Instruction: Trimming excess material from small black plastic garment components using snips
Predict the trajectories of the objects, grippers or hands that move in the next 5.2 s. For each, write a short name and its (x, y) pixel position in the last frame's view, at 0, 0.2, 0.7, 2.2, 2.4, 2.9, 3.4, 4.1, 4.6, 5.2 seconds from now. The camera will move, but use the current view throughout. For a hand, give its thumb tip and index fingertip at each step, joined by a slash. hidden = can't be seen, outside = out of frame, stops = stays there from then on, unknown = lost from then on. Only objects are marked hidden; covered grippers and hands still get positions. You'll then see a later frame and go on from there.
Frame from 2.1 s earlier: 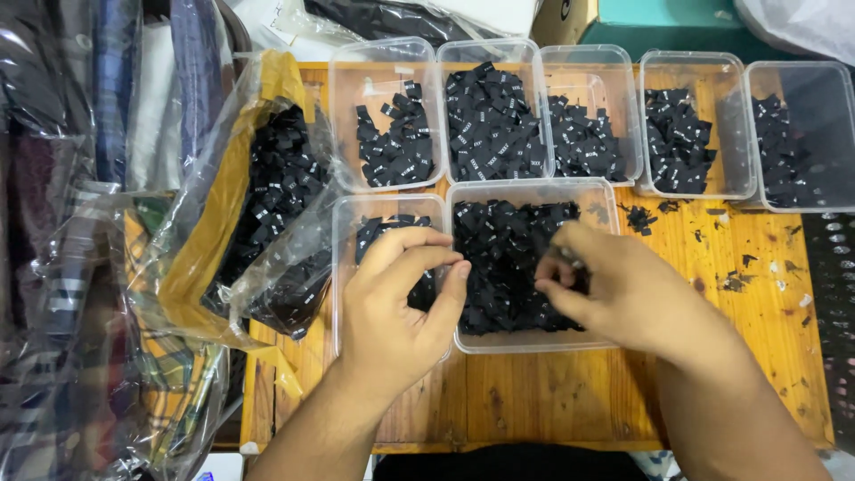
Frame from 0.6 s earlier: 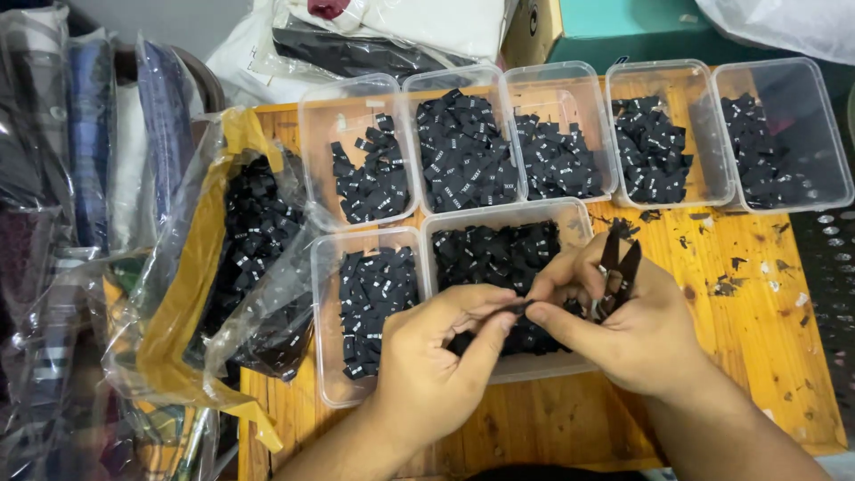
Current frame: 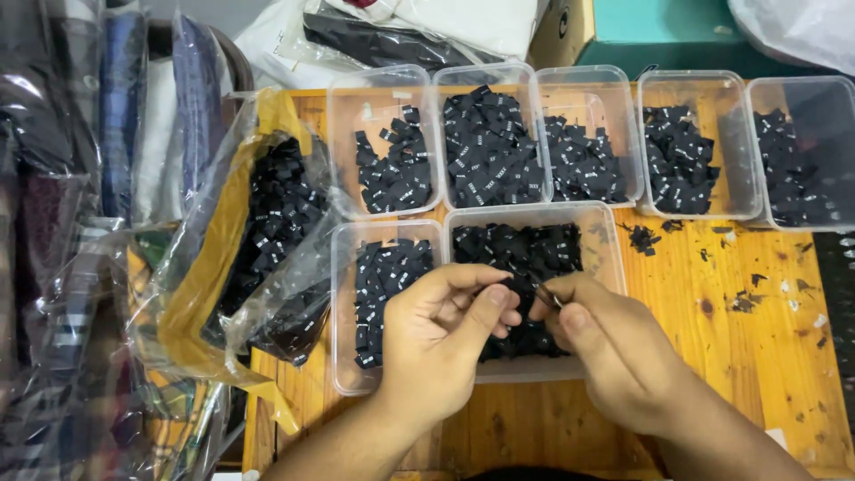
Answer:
black thread snips: (549, 298) (532, 300) (533, 309) (527, 311) (530, 310) (526, 309) (535, 302) (585, 294) (580, 269) (600, 290)
small black size label: (517, 287) (509, 286) (509, 296) (509, 300) (510, 299) (511, 301) (510, 294) (524, 315) (525, 305) (530, 316)
left hand: (502, 293)/(505, 278) (500, 292)/(502, 284) (500, 303)/(503, 294) (505, 305)/(507, 309) (503, 307)/(509, 304) (504, 309)/(507, 306) (498, 303)/(504, 294) (521, 323)/(520, 264) (520, 315)/(515, 307) (526, 327)/(531, 301)
right hand: (571, 310)/(539, 318) (549, 330)/(531, 305) (541, 332)/(525, 315) (536, 329)/(526, 332) (545, 328)/(530, 328) (540, 327)/(529, 327) (551, 319)/(534, 329) (548, 313)/(544, 304) (550, 296)/(537, 298) (550, 316)/(551, 307)

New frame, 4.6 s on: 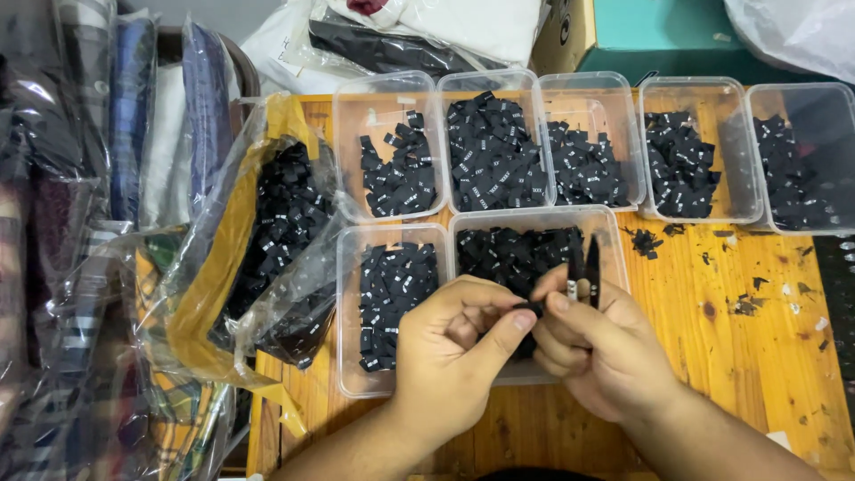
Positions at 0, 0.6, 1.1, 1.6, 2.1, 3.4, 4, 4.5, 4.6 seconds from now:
black thread snips: (584, 271) (604, 292) (594, 295) (555, 309) (544, 316) stops
left hand: (525, 316)/(520, 309) (532, 328)/(536, 303) (546, 338)/(539, 300) (517, 313)/(519, 300) (515, 314)/(519, 311) (516, 318)/(515, 322) (524, 323)/(523, 327) stops
right hand: (555, 299)/(541, 300) (555, 318)/(555, 309) (546, 315)/(546, 318) (576, 312)/(544, 337) (552, 333)/(541, 331) stops

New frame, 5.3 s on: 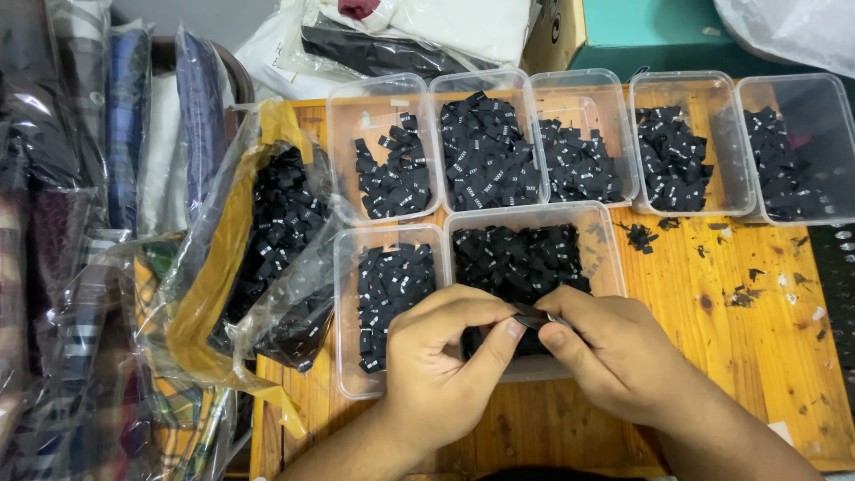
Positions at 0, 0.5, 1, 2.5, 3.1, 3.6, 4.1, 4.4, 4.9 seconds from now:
black thread snips: (541, 318) (540, 318) (540, 311) (535, 271) (523, 270) (594, 256) (555, 257) (527, 274) (494, 314)
left hand: (514, 318)/(518, 322) (517, 320)/(516, 327) (514, 316)/(517, 320) (411, 270)/(419, 249) (444, 278)/(451, 268) (458, 284)/(469, 273) unknown
right hand: (548, 335)/(541, 332) (546, 333)/(542, 331) (555, 323)/(538, 327) (538, 291)/(556, 285) (520, 287)/(531, 277) (549, 277)/(569, 271) (555, 277)/(574, 264) (525, 295)/(524, 273) (522, 331)/(525, 320)

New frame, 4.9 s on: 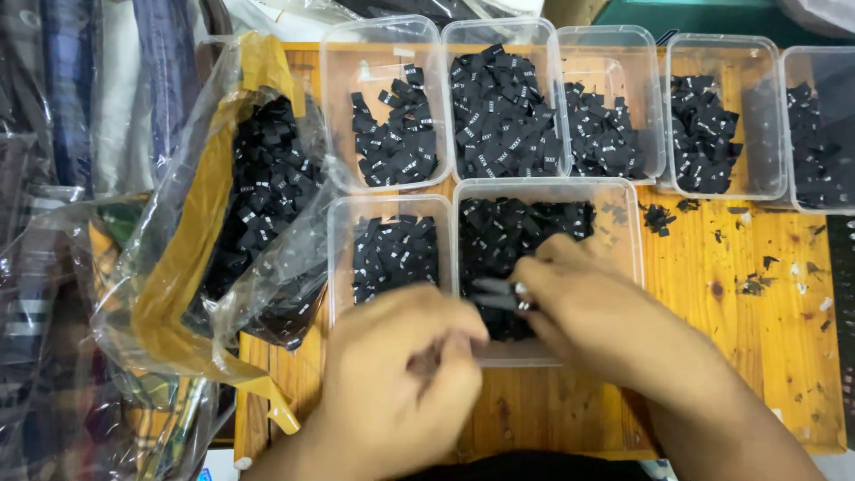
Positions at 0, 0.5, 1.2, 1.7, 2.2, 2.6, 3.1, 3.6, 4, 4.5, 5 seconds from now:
black thread snips: (505, 295) (502, 285) (572, 255) (545, 266) (604, 255) (529, 278) (540, 289) (511, 259) (532, 259) (601, 274) (593, 265)
left hand: (455, 342)/(477, 357) (423, 276)/(448, 276) (427, 272)/(448, 271) (454, 274)/(474, 271) (474, 299)/(483, 289) (480, 281)/(486, 279) (480, 275)/(488, 268) (474, 273)/(484, 269) (459, 267)/(473, 262) (524, 300)/(521, 253) (506, 291)/(494, 251)
right hand: (535, 314)/(538, 303) (512, 351)/(505, 285) (536, 278)/(542, 263) (576, 296)/(567, 265) (581, 276)/(562, 261) (559, 307)/(562, 300) (524, 306)/(522, 285) (509, 303)/(543, 278) (519, 291)/(538, 278) (533, 303)/(563, 295) (558, 289)/(553, 273)

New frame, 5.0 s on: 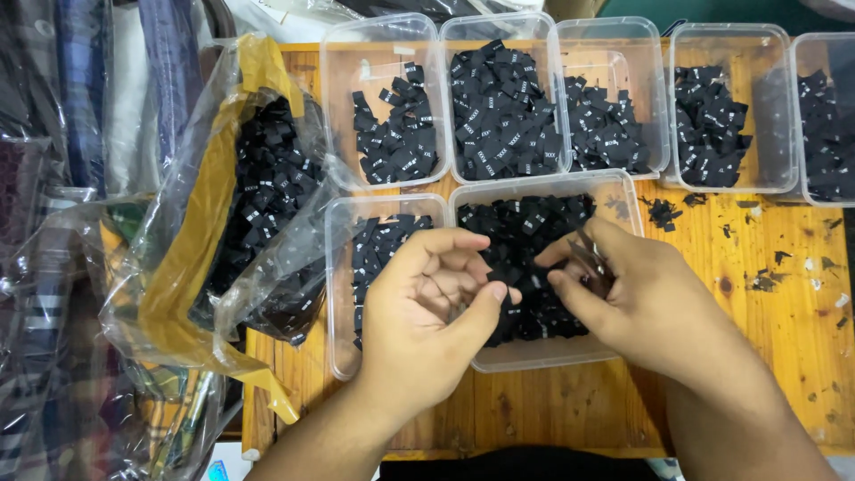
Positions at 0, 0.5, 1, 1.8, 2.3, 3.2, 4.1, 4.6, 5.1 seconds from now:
black thread snips: (590, 261) (599, 269) (602, 280) (594, 284) (782, 203) (611, 289) (539, 289) (531, 292) (530, 295)
small black size label: hidden hidden (531, 302) (530, 307) (503, 300) (522, 303) (510, 281) stops
left hand: (499, 285)/(487, 247) (506, 292)/(495, 255) (521, 306)/(505, 276) (538, 328)/(523, 289) (514, 302)/(511, 297) (534, 315)/(524, 294) (502, 290)/(504, 283) (502, 294)/(505, 286) (501, 296)/(503, 286)
right hand: (555, 284)/(551, 269) (563, 292)/(550, 269) (544, 302)/(546, 299) (537, 299)/(541, 302) (694, 215)/(681, 212) (546, 307)/(554, 306) (552, 316)/(527, 298) (539, 316)/(530, 309) (536, 316)/(526, 311)

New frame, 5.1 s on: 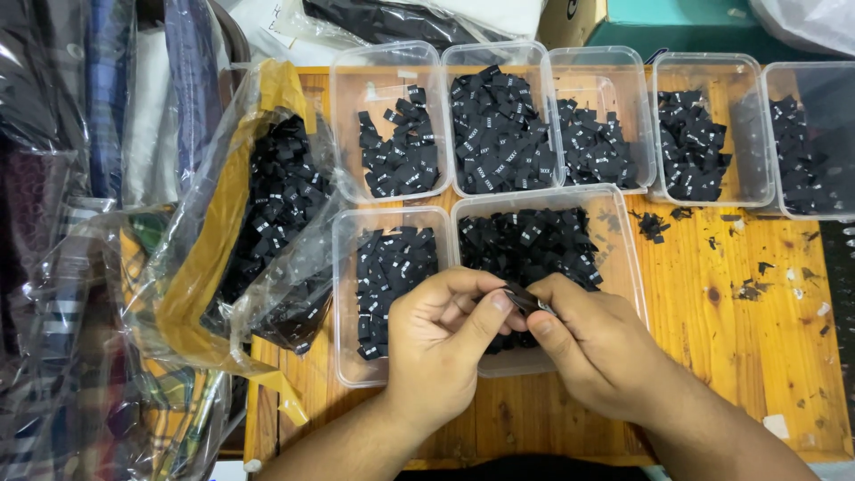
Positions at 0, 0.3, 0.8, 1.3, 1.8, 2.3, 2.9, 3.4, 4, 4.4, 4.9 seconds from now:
black thread snips: (529, 301) (530, 302) (530, 302) (588, 287) (606, 278) (651, 258) (732, 170) (809, 177) (540, 236) (546, 234) (608, 275)
small black size label: (510, 290) (511, 292) (516, 295) (531, 293) (532, 303) (587, 273) hidden hidden hidden hidden hidden
left hand: (503, 300)/(505, 290) (503, 300)/(503, 293) (507, 302)/(508, 300) (521, 308)/(530, 281) (500, 308)/(526, 285) (495, 311)/(521, 294) (397, 369)/(408, 351) (493, 302)/(507, 297) (493, 293)/(510, 284) (493, 294)/(508, 285) (557, 321)/(553, 270)
right hand: (535, 319)/(525, 316) (536, 320)/(522, 319) (543, 317)/(532, 321) (555, 300)/(545, 290) (559, 290)/(559, 296) (602, 266)/(606, 266) (692, 167)/(696, 181) (778, 171)/(762, 161) (587, 233)/(564, 229) (594, 235)/(590, 239) (575, 309)/(578, 316)

